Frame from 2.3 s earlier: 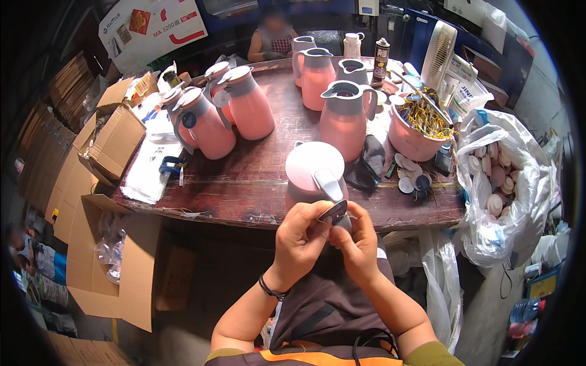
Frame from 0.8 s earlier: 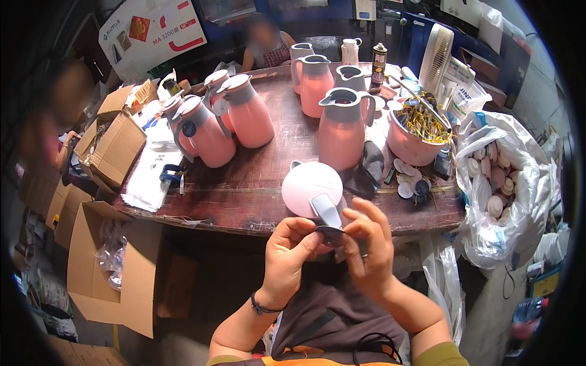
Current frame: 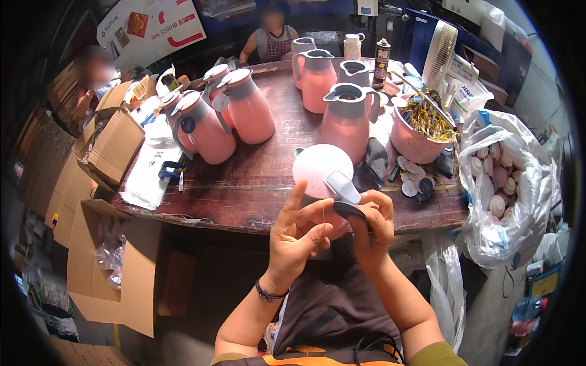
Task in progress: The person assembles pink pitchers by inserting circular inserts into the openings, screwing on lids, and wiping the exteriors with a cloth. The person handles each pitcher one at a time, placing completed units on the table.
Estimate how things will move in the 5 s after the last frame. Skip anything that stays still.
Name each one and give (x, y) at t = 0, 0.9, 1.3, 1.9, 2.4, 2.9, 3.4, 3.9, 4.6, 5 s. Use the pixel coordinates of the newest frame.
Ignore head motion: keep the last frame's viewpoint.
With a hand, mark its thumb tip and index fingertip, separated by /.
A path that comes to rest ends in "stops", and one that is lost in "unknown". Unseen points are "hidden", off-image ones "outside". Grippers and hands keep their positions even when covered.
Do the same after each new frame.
pink pitcher with grey handle: (323, 189) (326, 193) (304, 185) (221, 152) stops
pink pitcher with grey handle: (346, 122) (346, 122) (346, 122) (333, 127) (312, 190) (323, 200) (321, 243) (341, 267) (363, 254) (370, 278)
round dark blue tag with gold tie: (349, 211) (369, 210) hidden hidden hidden hidden hidden hidden hidden hidden
grey circular base insert: hidden hidden hidden hidden hidden hidden (419, 276) (388, 264) hidden hidden
left hand: (326, 227)/(299, 179) (287, 199)/(284, 191) (285, 220)/(283, 215) (251, 204)/(235, 186) (284, 208)/(262, 196) (271, 197)/(260, 197) (245, 233)/(263, 229) (270, 256)/(290, 258) (313, 275)/(305, 242) (315, 274)/(319, 264)
right hand: (347, 216)/(351, 209) (349, 211)/(365, 195) (319, 196)/(328, 174) (340, 116)/(339, 106) (394, 221)/(398, 203) (414, 291)/(420, 284) (414, 283)/(420, 279) (372, 308)/(385, 280) (406, 242)/(391, 244) (485, 193)/(494, 183)

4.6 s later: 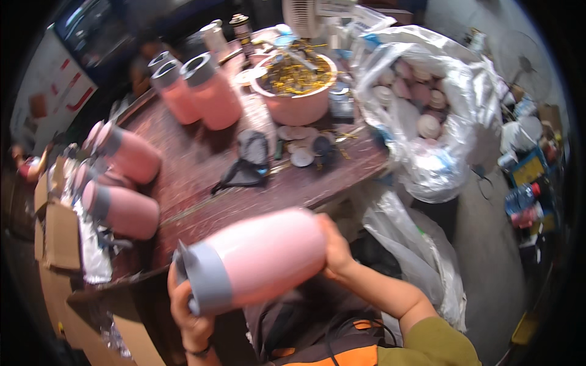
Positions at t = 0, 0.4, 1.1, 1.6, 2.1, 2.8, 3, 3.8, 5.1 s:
pink pitcher with grey handle: (252, 262) (270, 284) (277, 275) (278, 277) (261, 291) (259, 282) (250, 290) (268, 321) (250, 278)
pink lid with grey lever: hidden hidden hidden (310, 219) (296, 278) (287, 233) (279, 272) (297, 308) (220, 238)
round dark blue tag with gold tie: (321, 145) (321, 145) (321, 145) (321, 145) (321, 145) (321, 145) (321, 145) (321, 145) (306, 152)
left hand: (219, 296)/(190, 272) (225, 293)/(222, 283) (260, 293)/(253, 287) (273, 292)/(267, 281) (271, 303)/(270, 289) (305, 300)/(298, 290) (256, 298)/(255, 291) (268, 303)/(268, 293) (230, 281)/(245, 269)
right hand: (322, 217)/(303, 226) (408, 119)/(416, 104) (410, 142)/(414, 119) (319, 250)/(328, 203) (300, 297)/(279, 265) (284, 254)/(280, 217) (301, 306)/(270, 279) (301, 324)/(273, 296) (301, 151)/(305, 151)

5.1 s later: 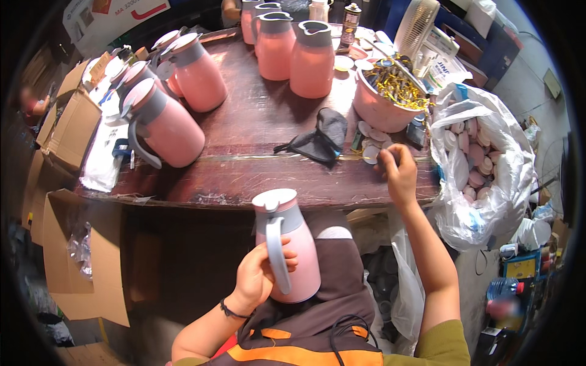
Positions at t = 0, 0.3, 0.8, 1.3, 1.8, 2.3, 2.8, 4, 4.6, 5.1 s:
pink pitcher with grey handle: (287, 249) (289, 248) (288, 247) (288, 247) (285, 269) (209, 197) (196, 127) (172, 115) stops
pink pitcher with grey handle: (312, 60) (312, 60) (312, 60) (312, 60) (312, 60) (312, 60) (312, 60) (299, 264) (288, 278) (292, 249)
pink lid with grey lever: (275, 198) (282, 199) (282, 197) (282, 197) (271, 232) (217, 165) (184, 95) (147, 83) stops
round dark blue tag with gold tie: (388, 156) (315, 234) (316, 251) (291, 250) (257, 221) (213, 178) (189, 153) hidden hidden hidden
left hand: (266, 245)/(285, 239) (291, 253)/(294, 232) (268, 247)/(279, 243) (293, 264)/(301, 246) (257, 226)/(257, 226) (207, 258)/(190, 241) (240, 172)/(236, 144) (272, 245)/(260, 243) (287, 241)/(269, 247) (225, 217)/(240, 217)
right hand: (383, 152)/(384, 154) (305, 232)/(310, 225) (318, 236)/(313, 243) (306, 258)/(305, 254) (311, 278)/(313, 256) (265, 207)/(273, 179) (284, 128)/(289, 103) (331, 280)/(336, 266) (368, 266)/(369, 260) (387, 268)/(395, 257)

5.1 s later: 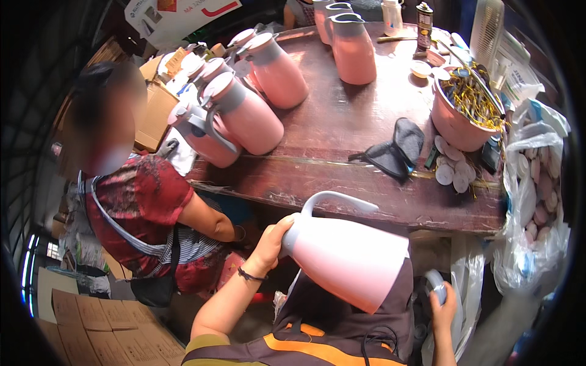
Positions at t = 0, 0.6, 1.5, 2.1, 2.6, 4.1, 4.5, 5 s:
pink pitcher with grey handle: (346, 259) (350, 262) (383, 279) (382, 281) (373, 282) (344, 273) (326, 285) (337, 282)
grey circular base insert: (437, 286) (403, 268) hidden hidden hidden hidden hidden hidden
pink lid with grey lever: hidden hidden hidden hidden (530, 207) (398, 250) (342, 306) (381, 297)
left hand: (288, 218)/(304, 220) (287, 243)/(306, 242) (302, 270)/(299, 260) (326, 275)/(336, 262) (329, 283)/(336, 274) (357, 299)/(365, 281) (359, 250)/(358, 243) (359, 246)/(358, 241)
right hand: (433, 294)/(444, 284) (389, 302)/(403, 270) (434, 241)/(425, 236) (515, 229)/(525, 235) (530, 210)/(536, 213) (387, 255)/(400, 231) (338, 331)/(327, 318) (362, 322)/(379, 279)

